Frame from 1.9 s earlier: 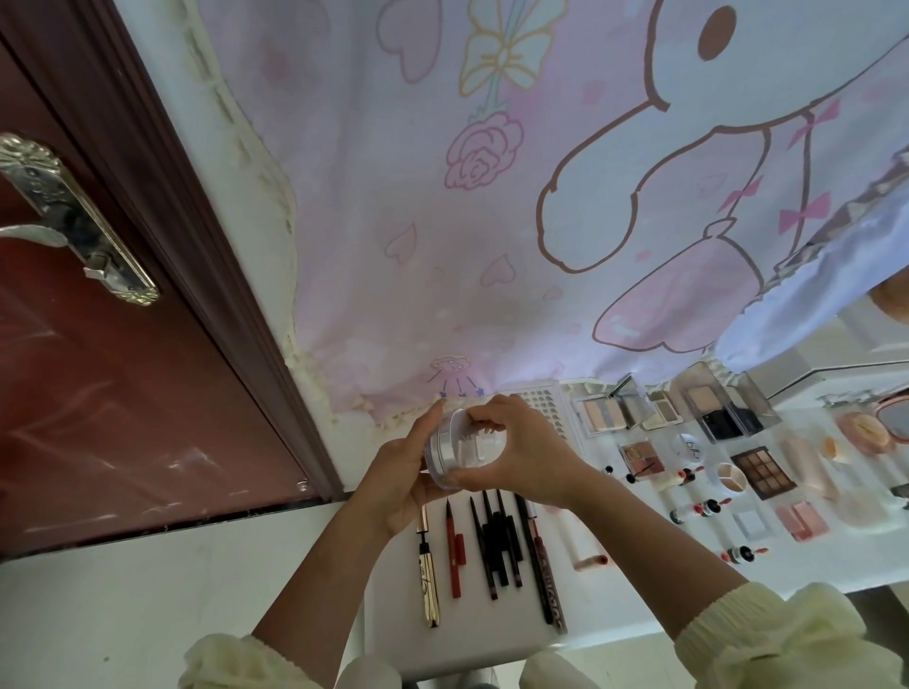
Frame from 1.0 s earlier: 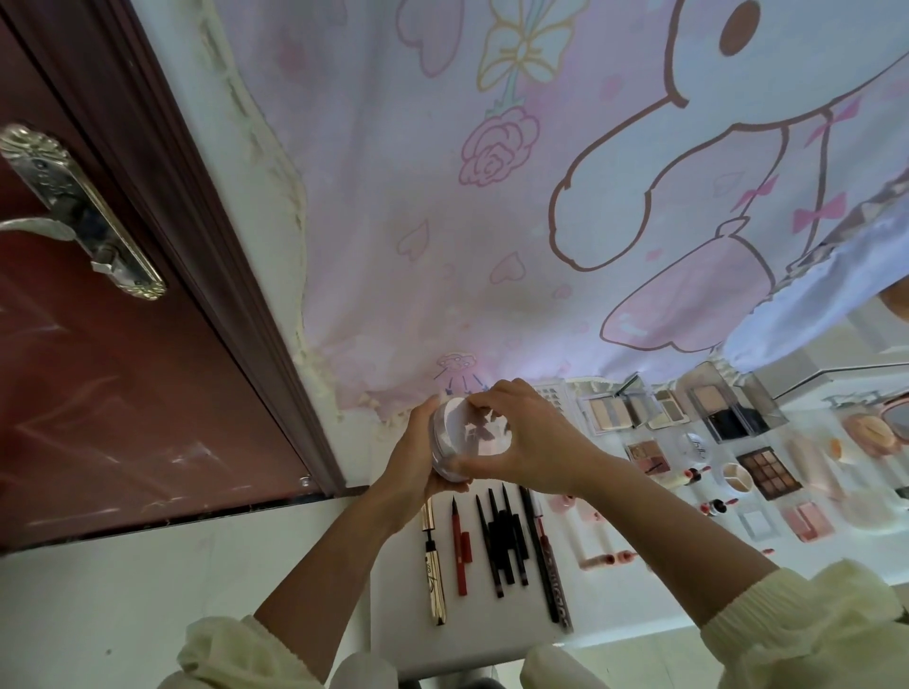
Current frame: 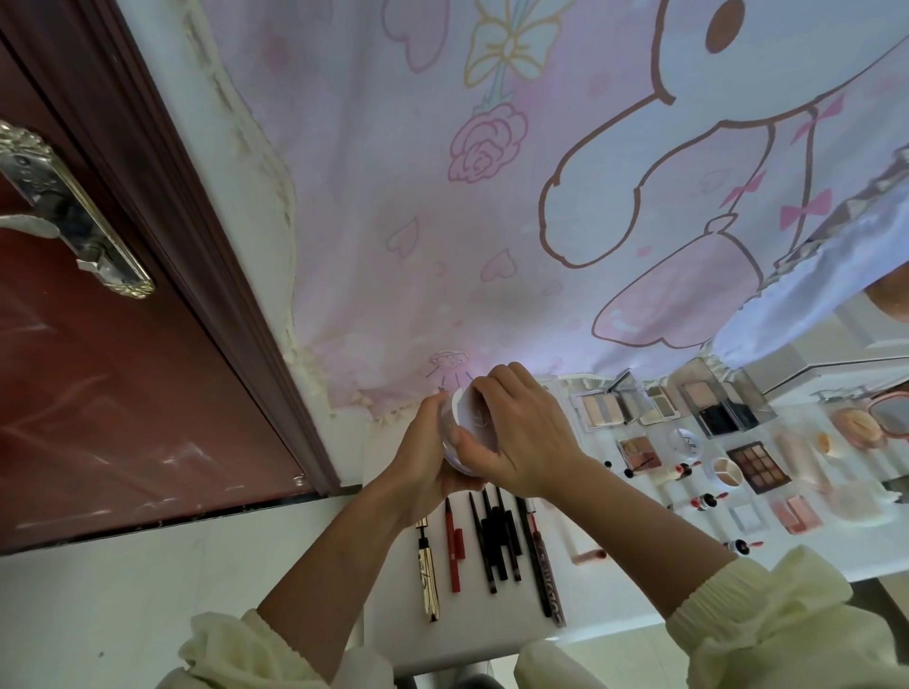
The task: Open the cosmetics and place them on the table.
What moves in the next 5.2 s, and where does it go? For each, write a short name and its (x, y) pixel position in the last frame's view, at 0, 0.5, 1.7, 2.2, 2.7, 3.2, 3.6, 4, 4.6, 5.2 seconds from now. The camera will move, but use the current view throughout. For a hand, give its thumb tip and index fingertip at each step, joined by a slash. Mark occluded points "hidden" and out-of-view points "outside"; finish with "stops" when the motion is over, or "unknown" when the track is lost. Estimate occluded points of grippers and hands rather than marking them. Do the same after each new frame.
round translucent powder jar: (450, 430) (438, 435) (405, 440) (397, 447) (404, 447) (404, 450) (393, 445) stops
round white powder jar lid: (470, 413) (474, 429) (464, 401) (435, 404) (402, 395) (396, 402) stops
left hand: (455, 391)/(500, 417) (431, 385)/(480, 415) (393, 409)/(423, 429) (383, 420)/(395, 434) (384, 424)/(397, 436) (385, 419)/(391, 427) (468, 430)/(458, 393) (484, 432)/(465, 392) (477, 419)/(462, 412) (463, 401)/(465, 412)
right hand: (451, 414)/(481, 410) (452, 465)/(448, 388) (457, 421)/(447, 397) (449, 399)/(444, 408) (410, 402)/(414, 413) (430, 407)/(430, 419) (510, 414)/(498, 410) (506, 422)/(503, 430) (483, 403)/(492, 410) (502, 413)/(497, 415)

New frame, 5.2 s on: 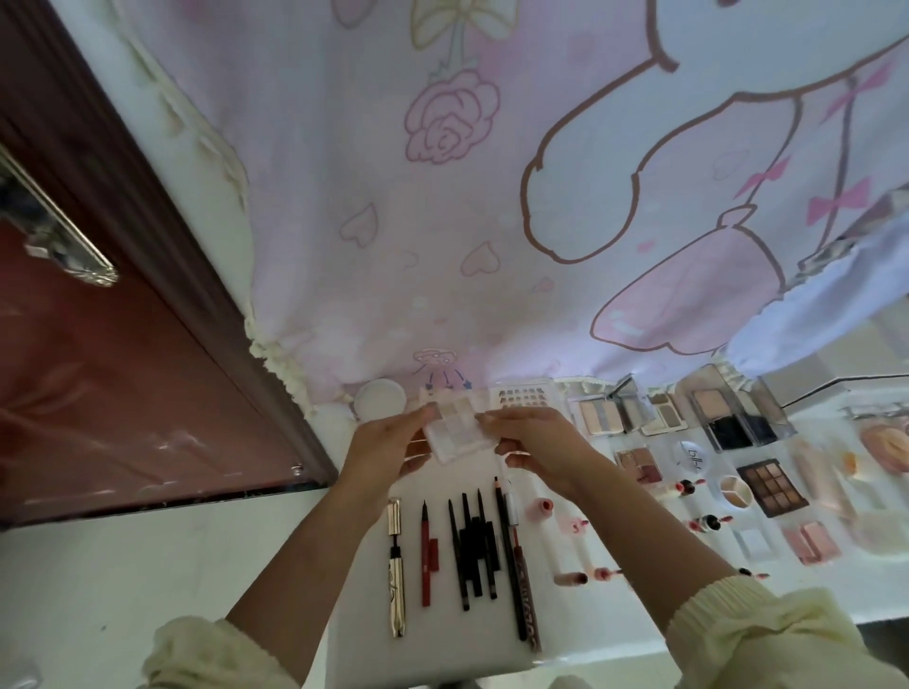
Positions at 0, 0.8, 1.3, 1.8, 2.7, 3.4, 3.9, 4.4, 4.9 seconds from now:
small white square makeup palette: (457, 428) (481, 429) (460, 417) (460, 470) (447, 425) (440, 432) (431, 433) (453, 427) (449, 429)
left hand: (437, 406)/(439, 417) (454, 448)/(460, 405) (423, 401)/(442, 420) (448, 411)/(498, 455) (438, 401)/(456, 409) (432, 401)/(464, 421) (419, 402)/(463, 424) (424, 392)/(437, 407) (433, 411)/(439, 421)
right hand: (479, 420)/(475, 421) (501, 447)/(496, 421) (489, 435)/(493, 420) (463, 433)/(468, 434) (449, 453)/(427, 428) (460, 408)/(451, 397) (479, 364)/(473, 360) (473, 353)/(462, 357) (453, 369)/(450, 375)

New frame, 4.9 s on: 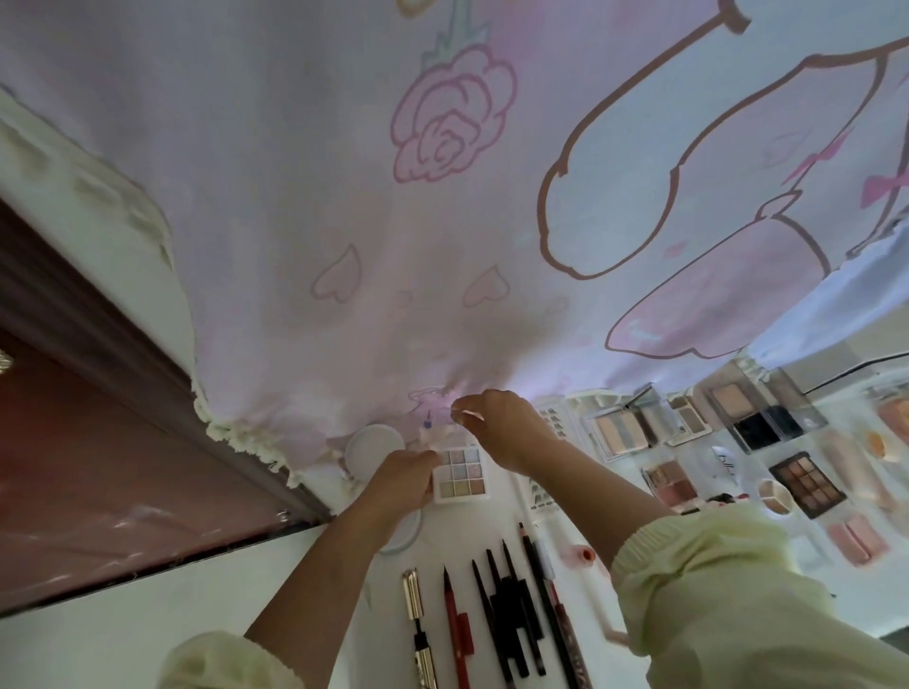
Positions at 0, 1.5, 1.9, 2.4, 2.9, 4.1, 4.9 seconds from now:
clear false eyelash case: (550, 457) (550, 457) (550, 457) (544, 455) (542, 440) (537, 465) (563, 437)
left hand: (441, 460)/(449, 471) (517, 453)/(529, 470) (545, 460)/(529, 469) (531, 451)/(539, 468) (545, 442)/(548, 457) (523, 463)/(532, 455) (530, 439)/(563, 447)
right hand: (458, 407)/(453, 412) (616, 431)/(628, 450) (611, 452)/(606, 458) (585, 444)/(596, 447) (585, 424)/(602, 443) (662, 387)/(620, 441) (644, 420)/(617, 429)

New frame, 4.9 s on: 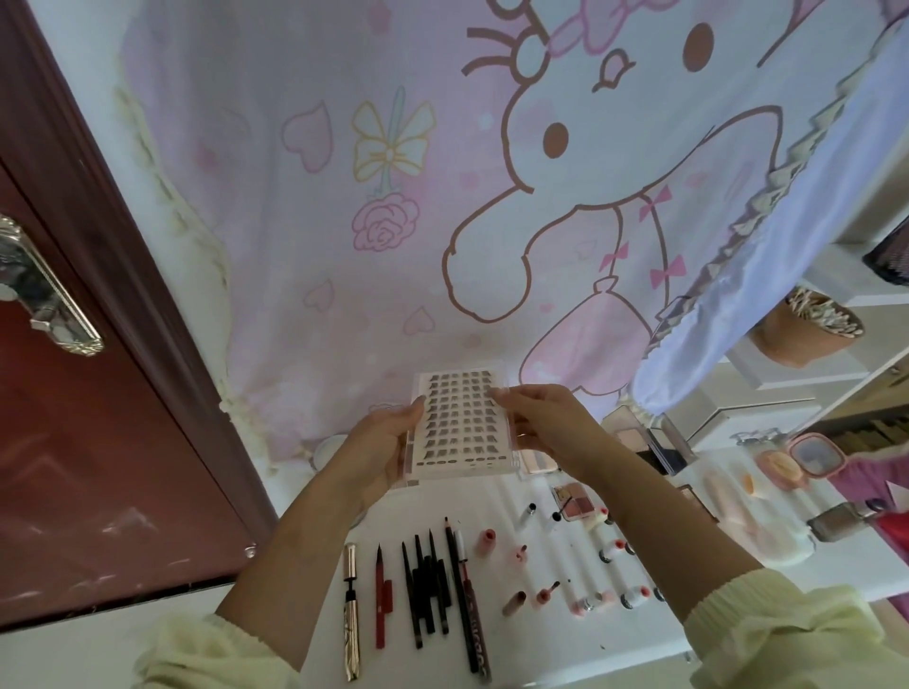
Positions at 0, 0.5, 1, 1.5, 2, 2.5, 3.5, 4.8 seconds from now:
clear false eyelash case: (462, 422) (460, 393) (434, 405) (435, 407) (441, 394) (460, 397) (446, 409) (420, 430)
left hand: (426, 405)/(448, 413) (393, 375)/(420, 363) (434, 381)/(399, 366) (436, 382)/(419, 370) (397, 373)/(414, 370) (408, 376)/(428, 372) (454, 409)/(434, 379) (380, 365)/(437, 394)
right hand: (491, 392)/(484, 405) (510, 387)/(504, 392) (469, 404)/(482, 427) (448, 389)/(463, 422) (489, 377)/(465, 388) (508, 383)/(483, 388) (459, 434)/(445, 422) (471, 402)/(456, 414)

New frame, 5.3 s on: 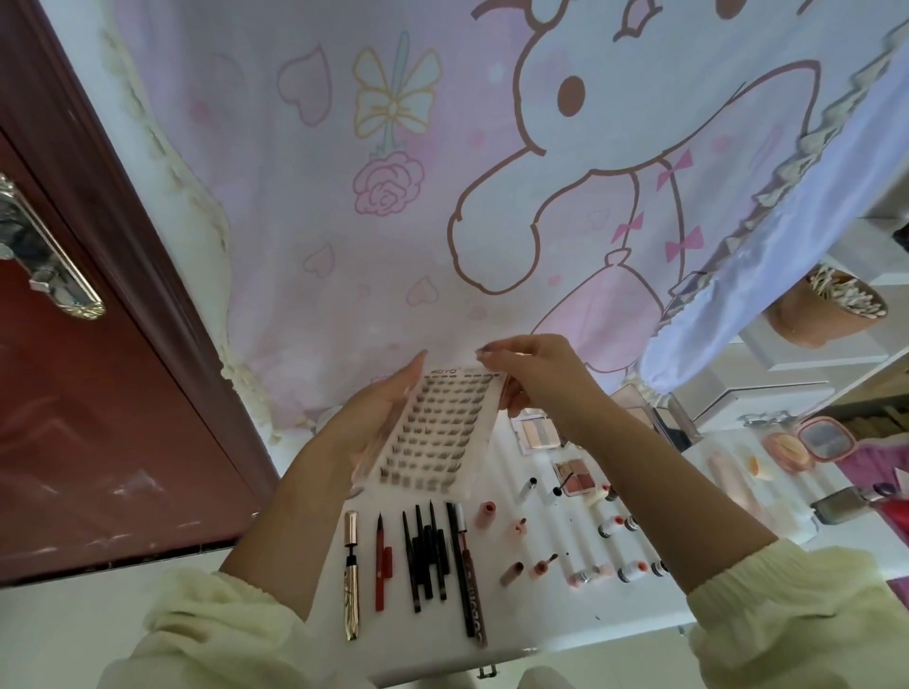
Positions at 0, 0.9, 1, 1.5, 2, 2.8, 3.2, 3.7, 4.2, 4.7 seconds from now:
clear false eyelash case: (438, 429) (439, 369) (434, 368) (428, 401) (433, 399) (437, 411) (465, 371) (484, 427) (484, 434) (479, 435)
left hand: (428, 350)/(457, 385) (378, 359)/(404, 337) (381, 358)/(402, 333) (415, 364)/(422, 352) (438, 384)/(432, 363) (400, 365)/(450, 362) (438, 324)/(470, 342) (473, 414)/(474, 421) (477, 421)/(478, 425) (473, 422)/(465, 427)
right hand: (483, 357)/(481, 359) (490, 356)/(479, 361) (487, 361)/(477, 367) (443, 402)/(441, 383) (437, 433)/(437, 417) (496, 337)/(490, 342) (565, 325)/(555, 327) (552, 386)/(546, 391) (545, 403)/(537, 401) (533, 405)/(539, 400)

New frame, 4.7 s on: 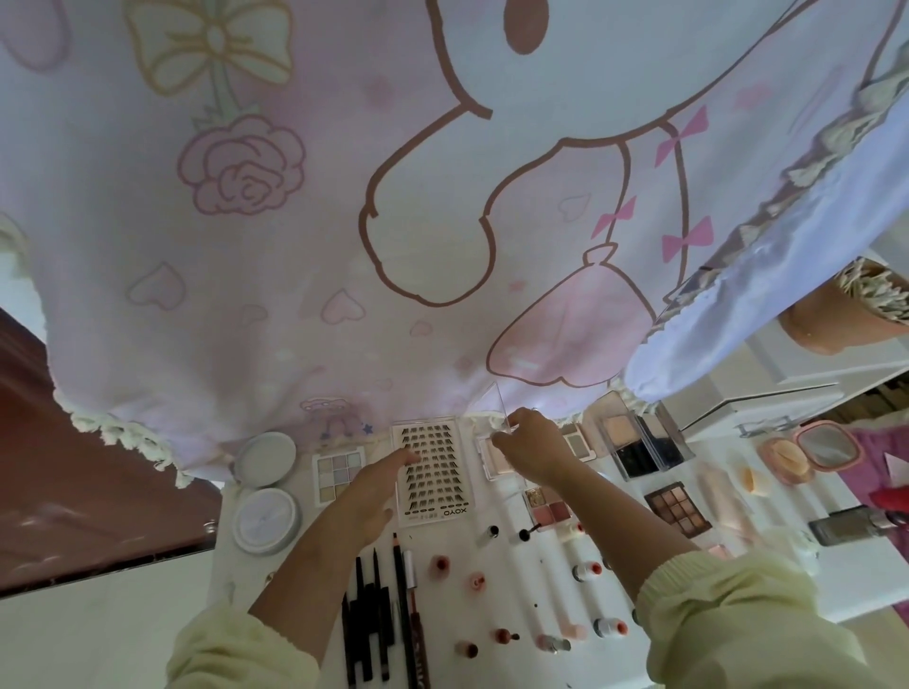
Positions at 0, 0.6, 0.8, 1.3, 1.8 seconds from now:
left hand: (423, 457)/(415, 459) (421, 464)/(411, 462) (420, 463)/(412, 462) (414, 474)/(400, 469) (416, 467)/(398, 463)

